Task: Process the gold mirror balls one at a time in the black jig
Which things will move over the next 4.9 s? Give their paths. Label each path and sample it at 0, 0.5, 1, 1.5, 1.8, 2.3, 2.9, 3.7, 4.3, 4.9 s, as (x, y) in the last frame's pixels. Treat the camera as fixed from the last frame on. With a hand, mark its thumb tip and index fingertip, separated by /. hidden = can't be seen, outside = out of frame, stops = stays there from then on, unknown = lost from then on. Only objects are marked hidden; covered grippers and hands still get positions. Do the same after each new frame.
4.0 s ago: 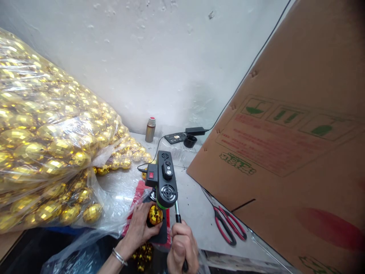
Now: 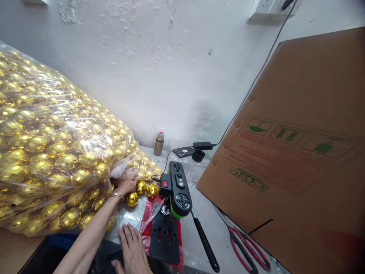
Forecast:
gold mirror ball: (132, 199) (132, 199) (139, 222) (148, 228) (155, 223) (162, 230) (165, 232) stops
gold mirror ball: (141, 186) (132, 198) stops
black-handled press lever: (206, 245) (206, 245) (206, 245) (206, 245) (206, 245) (206, 245) (198, 261) stops
left hand: (140, 176)/(139, 173) (129, 197)/(132, 189) (145, 224)/(141, 213) (145, 226)/(147, 214) (158, 227)/(153, 213) (166, 238)/(163, 220) (169, 242)/(166, 224) stops
right hand: (115, 264)/(117, 230) (113, 265)/(116, 243) (135, 263)/(129, 254) (159, 242)/(155, 237) (175, 261)/(168, 253) (202, 266)/(212, 246) (194, 247)/(184, 255) (196, 248)/(185, 256) stops

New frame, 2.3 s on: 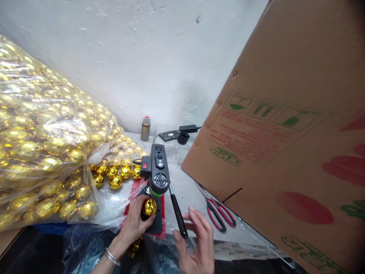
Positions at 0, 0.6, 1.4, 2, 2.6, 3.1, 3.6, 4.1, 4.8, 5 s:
gold mirror ball: (149, 208) (152, 209) (153, 211) (153, 210) (154, 209) (155, 209) (151, 218) hidden hidden hidden
gold mirror ball: (116, 183) (116, 183) (116, 183) (116, 183) (116, 183) (116, 183) (116, 183) (120, 183) (146, 210) (148, 208)
black-handled press lever: (179, 216) (175, 229) (175, 229) (174, 229) (175, 230) (170, 229) (181, 220) (175, 225) (179, 223) (178, 223)
left hand: (151, 213)/(150, 199) (155, 216)/(152, 202) (153, 218)/(152, 202) (154, 217)/(151, 203) (153, 217)/(152, 203) (154, 217)/(153, 202) (151, 232)/(146, 208) (125, 184)/(123, 175) (151, 217)/(150, 201) (154, 213)/(153, 202)
right hand: (179, 232)/(188, 215) (171, 218)/(163, 226) (174, 218)/(164, 226) (174, 219)/(165, 227) (174, 220)/(165, 226) (168, 220)/(160, 225) (176, 202)/(167, 215) (172, 210)/(165, 224) (173, 205)/(164, 215) (172, 205)/(164, 216)

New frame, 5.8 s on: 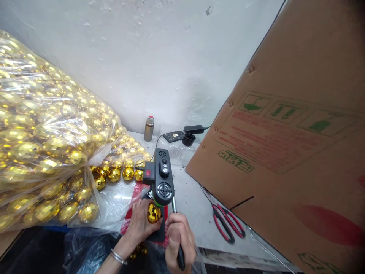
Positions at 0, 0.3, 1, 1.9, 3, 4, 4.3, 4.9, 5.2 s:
gold mirror ball: (114, 175) (114, 175) (114, 175) (114, 175) (118, 175) (149, 213) (149, 214) (145, 209) (151, 214)
black-handled press lever: (179, 244) (179, 243) (178, 242) (171, 237) (179, 240) (186, 235) stops
left hand: (158, 217)/(155, 207) (158, 218)/(155, 205) (159, 217)/(154, 209) (158, 217)/(155, 209) (126, 173)/(123, 177) (151, 216)/(148, 200) (153, 217)/(148, 203) (147, 209)/(145, 197) (154, 220)/(152, 203)
right hand: (175, 227)/(166, 237) (177, 229)/(165, 236) (176, 228)/(166, 237) (171, 231)/(161, 234) (174, 221)/(166, 236) (178, 211)/(169, 226) stops

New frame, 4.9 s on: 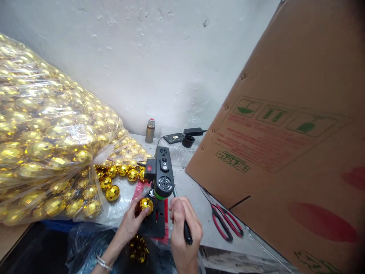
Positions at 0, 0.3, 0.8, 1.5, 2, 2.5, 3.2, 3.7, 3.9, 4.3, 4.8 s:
gold mirror ball: (146, 205) (152, 210) (154, 210) (154, 210) (153, 209) (153, 211) (153, 211) (153, 210) (154, 211) (153, 212) (153, 228)
black-handled press lever: (185, 225) (184, 225) (183, 228) (178, 235) (178, 235) (178, 236) (177, 234) (177, 234) (177, 235) (170, 234) (185, 224)
left hand: (148, 207)/(146, 196) (155, 217)/(153, 202) (157, 217)/(155, 203) (157, 219)/(156, 207) (158, 218)/(156, 206) (157, 218)/(157, 203) (158, 218)/(157, 203) (157, 219)/(156, 204) (156, 218)/(155, 204) (157, 218)/(156, 205) (152, 237)/(158, 216)
right hand: (177, 205)/(170, 218) (177, 205)/(170, 219) (176, 209)/(169, 221) (175, 222)/(165, 230) (175, 223)/(165, 231) (176, 222)/(165, 229) (175, 220)/(166, 230) (176, 222)/(165, 229) (175, 223)/(165, 230) (170, 226)/(161, 230) (178, 205)/(170, 219)

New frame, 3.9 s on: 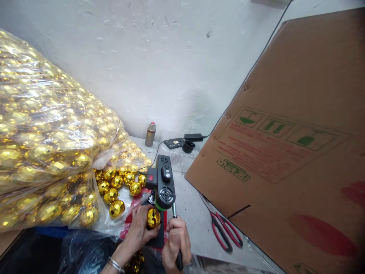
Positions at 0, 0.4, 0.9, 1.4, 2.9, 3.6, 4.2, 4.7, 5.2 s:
gold mirror ball: (153, 218) (152, 220) (153, 235) hidden hidden hidden hidden hidden hidden
gold mirror ball: (117, 209) (117, 209) (117, 209) (115, 214) (152, 224) (154, 215) (153, 216) (152, 217) (152, 219)
black-handled press lever: (177, 246) (170, 244) (187, 236) (180, 242) (185, 240) (179, 246) (178, 244) (178, 247) (182, 244)
left hand: (154, 225)/(154, 210) (155, 225)/(154, 211) (149, 245)/(156, 223) (121, 209)/(123, 198) (153, 227)/(151, 209) (154, 227)/(153, 213) (155, 226)/(153, 214) (154, 226)/(154, 213) (154, 226)/(154, 211)
right hand: (176, 233)/(165, 240) (170, 236)/(161, 240) (180, 216)/(172, 230) (177, 223)/(168, 237) (179, 220)/(169, 230) (177, 232)/(166, 243) (178, 232)/(166, 241) (176, 235)/(164, 243) (179, 226)/(169, 237)

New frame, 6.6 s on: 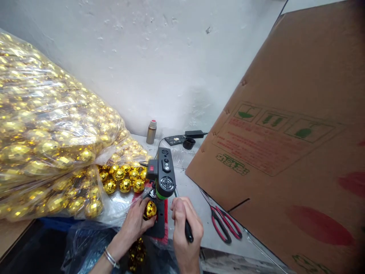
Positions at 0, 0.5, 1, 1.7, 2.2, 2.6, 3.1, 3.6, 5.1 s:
gold mirror ball: (149, 209) (154, 210) (154, 210) (154, 210) (154, 209) (152, 214) (152, 218) (152, 218) hidden
gold mirror ball: (125, 186) (125, 186) (125, 186) (125, 186) (125, 186) (125, 186) (127, 191) (136, 203) (151, 211)
black-handled press lever: (185, 223) (183, 230) (178, 234) (178, 234) (169, 229) (186, 224) (180, 230) stops
left hand: (151, 216)/(152, 201) (158, 217)/(156, 206) (158, 219)/(155, 207) (158, 218)/(157, 206) (159, 219)/(157, 204) (155, 236)/(149, 205) (133, 194)/(131, 186) (136, 199)/(136, 196) (153, 220)/(150, 203)
right hand: (179, 204)/(172, 219) (177, 214)/(170, 225) (175, 222)/(166, 230) (177, 221)/(166, 229) (166, 226)/(158, 231) (180, 204)/(171, 219) (176, 212)/(168, 224) (177, 213)/(168, 226) (176, 216)/(168, 228)

